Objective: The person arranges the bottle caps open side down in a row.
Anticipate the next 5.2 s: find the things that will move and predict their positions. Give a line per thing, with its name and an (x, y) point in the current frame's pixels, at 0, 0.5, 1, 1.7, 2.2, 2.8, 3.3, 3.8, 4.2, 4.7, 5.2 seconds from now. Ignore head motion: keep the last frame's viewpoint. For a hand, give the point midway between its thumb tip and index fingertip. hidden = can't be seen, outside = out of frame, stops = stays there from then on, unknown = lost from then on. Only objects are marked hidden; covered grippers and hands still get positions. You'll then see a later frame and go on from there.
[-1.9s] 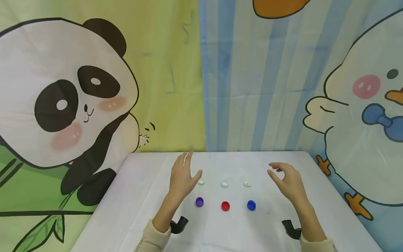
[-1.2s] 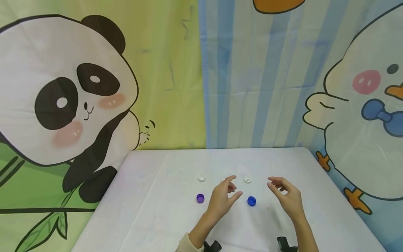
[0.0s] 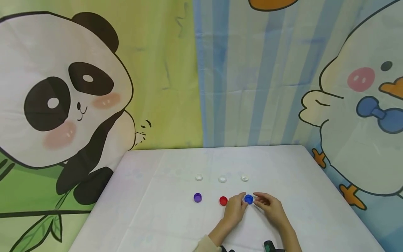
blue bottle cap: (249, 200) (249, 199) (249, 199) (250, 191) (253, 186) (253, 185) (252, 187) (253, 186) (252, 186) (250, 187) (248, 184)
left hand: (246, 199) (246, 200) (247, 200) (250, 192) (252, 187) (251, 187) (250, 188) (248, 186) (248, 189) (247, 190) (246, 186)
right hand: (253, 199) (251, 200) (251, 200) (254, 193) (257, 188) (257, 188) (255, 189) (256, 189) (254, 189) stops

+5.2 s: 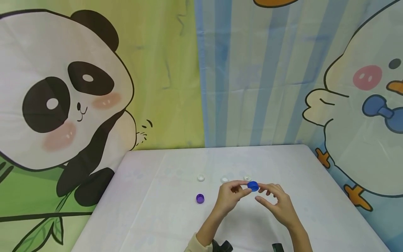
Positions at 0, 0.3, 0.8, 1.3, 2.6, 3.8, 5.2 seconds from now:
blue bottle cap: (253, 186) (253, 186) (256, 192) (256, 193) (254, 189) (253, 197) (252, 198)
left hand: (250, 188) (249, 188) (253, 192) (252, 193) (252, 192) (250, 198) (247, 191)

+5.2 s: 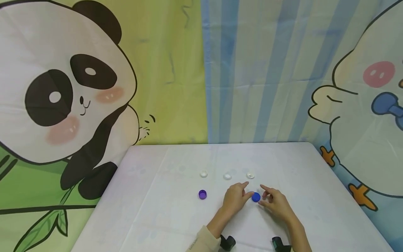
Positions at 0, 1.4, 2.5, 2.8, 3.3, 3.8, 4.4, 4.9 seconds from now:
red bottle cap: hidden (229, 198) (230, 192) (231, 188) (233, 186) (234, 187) stops
left hand: (250, 189) (226, 198) (227, 193) (228, 189) (230, 186) (230, 188) (228, 187) (230, 191)
right hand: (258, 195) (231, 199) (230, 194) (232, 190) (234, 187) (235, 189) stops

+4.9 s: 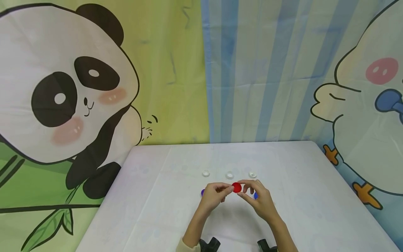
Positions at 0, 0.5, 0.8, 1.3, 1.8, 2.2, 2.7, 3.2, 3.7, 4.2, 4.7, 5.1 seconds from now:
red bottle cap: (237, 188) (236, 188) (236, 187) (235, 185) (237, 188) (237, 190) (237, 189) (238, 188) (237, 189) (232, 189) (231, 193) (231, 194)
right hand: (238, 190) (238, 190) (238, 190) (237, 191) (240, 192) (239, 192) (239, 191) (240, 190) (238, 190) (232, 191) (230, 194) (231, 195)

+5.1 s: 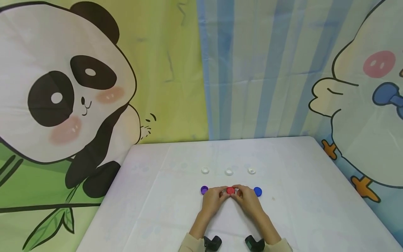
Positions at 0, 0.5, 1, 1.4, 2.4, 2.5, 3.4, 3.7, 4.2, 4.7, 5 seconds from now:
purple bottle cap: (204, 190) (204, 190) (204, 190) (204, 190) (204, 190) (204, 190) (205, 189) (208, 183) (220, 178) (225, 180) (225, 181)
left hand: (228, 192) (227, 191) (226, 191) (224, 191) (196, 185) (197, 187) (201, 190) (204, 184) (216, 180) (221, 180) (220, 179)
right hand: (230, 192) (230, 191) (231, 192) (231, 191) (204, 191) (204, 191) (205, 190) (208, 184) (221, 180) (227, 183) (226, 183)

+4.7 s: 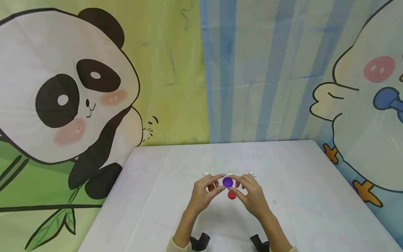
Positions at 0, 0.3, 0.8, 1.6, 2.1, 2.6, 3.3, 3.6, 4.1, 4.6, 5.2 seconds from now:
purple bottle cap: (227, 182) (228, 182) (226, 184) (225, 179) (228, 183) (230, 184) (228, 182) (225, 183) (216, 180) (205, 187) (205, 193)
left hand: (223, 182) (221, 181) (223, 186) (222, 182) (224, 185) (226, 187) (224, 184) (221, 184) (213, 182) (202, 188) (201, 195)
right hand: (229, 185) (228, 185) (228, 186) (228, 187) (229, 186) (230, 186) (230, 185) (227, 185) (218, 182) (205, 189) (205, 195)

